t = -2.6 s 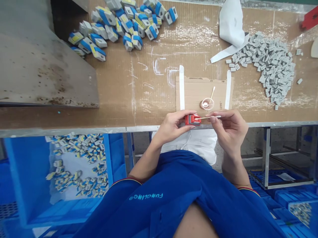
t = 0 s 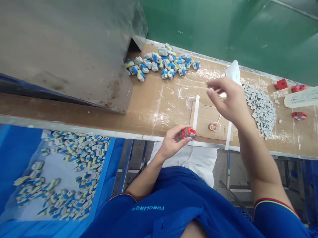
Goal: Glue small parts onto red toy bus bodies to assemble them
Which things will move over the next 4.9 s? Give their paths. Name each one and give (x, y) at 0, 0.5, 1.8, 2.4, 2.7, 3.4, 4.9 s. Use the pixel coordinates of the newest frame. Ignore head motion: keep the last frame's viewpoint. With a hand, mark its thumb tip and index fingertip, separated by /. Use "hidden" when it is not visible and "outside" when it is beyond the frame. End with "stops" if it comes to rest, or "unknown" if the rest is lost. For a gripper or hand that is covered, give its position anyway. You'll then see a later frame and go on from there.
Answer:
cotton swab: hidden hidden hidden hidden (226, 124) (220, 126) (220, 126)
camouflage fabric scrap with white backing: (234, 71) (234, 71) (234, 71) (234, 71) (234, 71) (234, 71) (230, 63)
right hand: (206, 94)/(204, 87) (186, 68)/(187, 69) (178, 75)/(175, 75) (216, 77)/(218, 81) (235, 119)/(235, 121) (273, 119)/(262, 99) (235, 51)/(231, 70)

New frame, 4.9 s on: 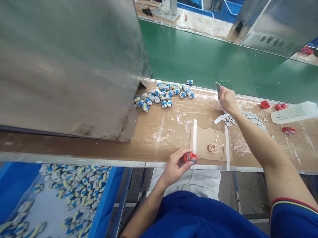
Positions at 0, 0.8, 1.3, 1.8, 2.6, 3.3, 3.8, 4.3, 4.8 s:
camouflage fabric scrap with white backing: (219, 93) (201, 100) (191, 105) (189, 108) (189, 109) (204, 111) (234, 107) (224, 99) (207, 101)
gray, blue and yellow toy part: (189, 82) (189, 82) (189, 82) (189, 82) (189, 82) (189, 82) (231, 89) (207, 97) (186, 104)
right hand: (220, 84)/(221, 97) (185, 96)/(185, 97) (186, 103)/(185, 103) (188, 108)/(184, 109) (190, 110)/(186, 112) (205, 108)/(205, 115) (228, 86)/(230, 93) (206, 85)/(209, 86) (207, 80)/(202, 88)

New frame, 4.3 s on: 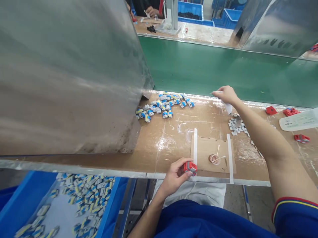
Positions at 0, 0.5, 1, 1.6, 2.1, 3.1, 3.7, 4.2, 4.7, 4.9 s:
camouflage fabric scrap with white backing: (227, 106) (208, 109) (263, 121) (239, 149) (240, 159) (260, 173) (256, 154) (217, 109) (216, 116) (216, 116)
gray, blue and yellow toy part: (207, 105) (187, 112) stops
right hand: (207, 93)/(210, 93) (206, 89)/(203, 96) (283, 115)/(263, 115) (243, 153)/(242, 154) (243, 165)/(241, 160) outside/(288, 167) (264, 158)/(259, 156) (219, 95)/(221, 105) (275, 133)/(253, 136) (277, 139)/(255, 141)

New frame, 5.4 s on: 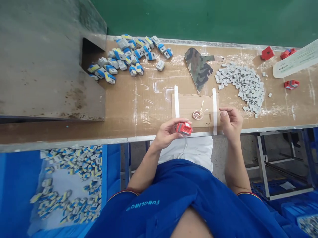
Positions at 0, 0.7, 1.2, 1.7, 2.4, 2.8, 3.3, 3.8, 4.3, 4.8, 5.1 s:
red toy bus body: (184, 128) (172, 125) (169, 126) (170, 125) (186, 129) (187, 130) (185, 130) (186, 133) (187, 144) (185, 149) (179, 151)
gray, blue and yellow toy part: (160, 65) (160, 65) (164, 65) (237, 104) (210, 128) (195, 129) (193, 129) (191, 128) (188, 135) (186, 141) (183, 143)
left hand: (185, 137)/(187, 122) (175, 132)/(174, 119) (172, 132)/(171, 119) (173, 132)/(173, 120) (190, 138)/(192, 125) (191, 139)/(192, 127) (189, 137)/(191, 129) (190, 136)/(191, 125) (188, 150)/(189, 130) (185, 151)/(186, 136) (175, 153)/(181, 135)
right hand: (222, 111)/(219, 111) (255, 87)/(234, 96) (167, 71)/(162, 66) (229, 105)/(232, 103) (208, 130)/(212, 121) (192, 134)/(196, 126) (190, 132)/(193, 132) (185, 138)/(191, 121) (187, 149)/(190, 131) (185, 153)/(189, 137) (172, 160)/(181, 134)

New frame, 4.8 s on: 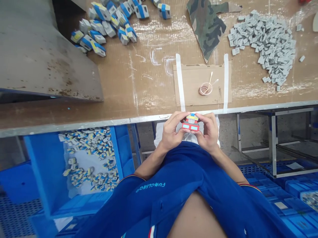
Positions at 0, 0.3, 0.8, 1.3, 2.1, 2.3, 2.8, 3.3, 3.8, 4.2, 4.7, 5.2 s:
red toy bus body: (190, 127) (181, 127) (175, 124) (175, 123) (185, 120) (185, 119) (178, 118) (167, 118) (171, 119) (185, 130) (179, 123) (175, 123)
gray, blue and yellow toy part: (192, 118) (188, 119) (182, 111) (181, 110) (186, 109) (185, 109) (182, 108) (172, 107) (174, 108) (186, 119) (183, 116) (174, 114)
left hand: (191, 129)/(191, 113) (179, 129)/(186, 112) (175, 117)/(184, 106) (174, 119)/(178, 105) (177, 119)/(183, 103) (176, 119)/(183, 103) (174, 118)/(179, 104) (163, 120)/(174, 104) (168, 119)/(173, 102) (175, 132)/(186, 110) (160, 131)/(185, 112) (160, 124)/(180, 117)
right hand: (191, 131)/(195, 114) (176, 137)/(186, 107) (167, 125)/(173, 103) (166, 126)/(169, 101) (171, 125)/(176, 101) (171, 125)/(175, 102) (167, 124)/(169, 100) (157, 123)/(158, 100) (160, 126)/(158, 102) (174, 144)/(179, 111) (170, 132)/(169, 109) (169, 129)/(165, 104)

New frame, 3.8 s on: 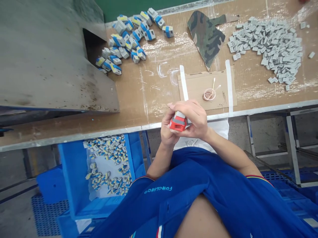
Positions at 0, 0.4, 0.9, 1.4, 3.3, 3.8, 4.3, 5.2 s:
red toy bus body: (178, 124) (192, 134) (186, 128) (182, 128) outside stops
gray, blue and yellow toy part: (180, 115) (192, 125) (188, 122) (180, 120) hidden hidden hidden hidden
left hand: (174, 125)/(179, 109) (181, 137)/(191, 116) (168, 137)/(191, 118) (168, 130)/(186, 122) unknown
right hand: (168, 132)/(166, 110) (181, 149)/(184, 118) (177, 137)/(176, 117) (176, 134)/(172, 112) unknown

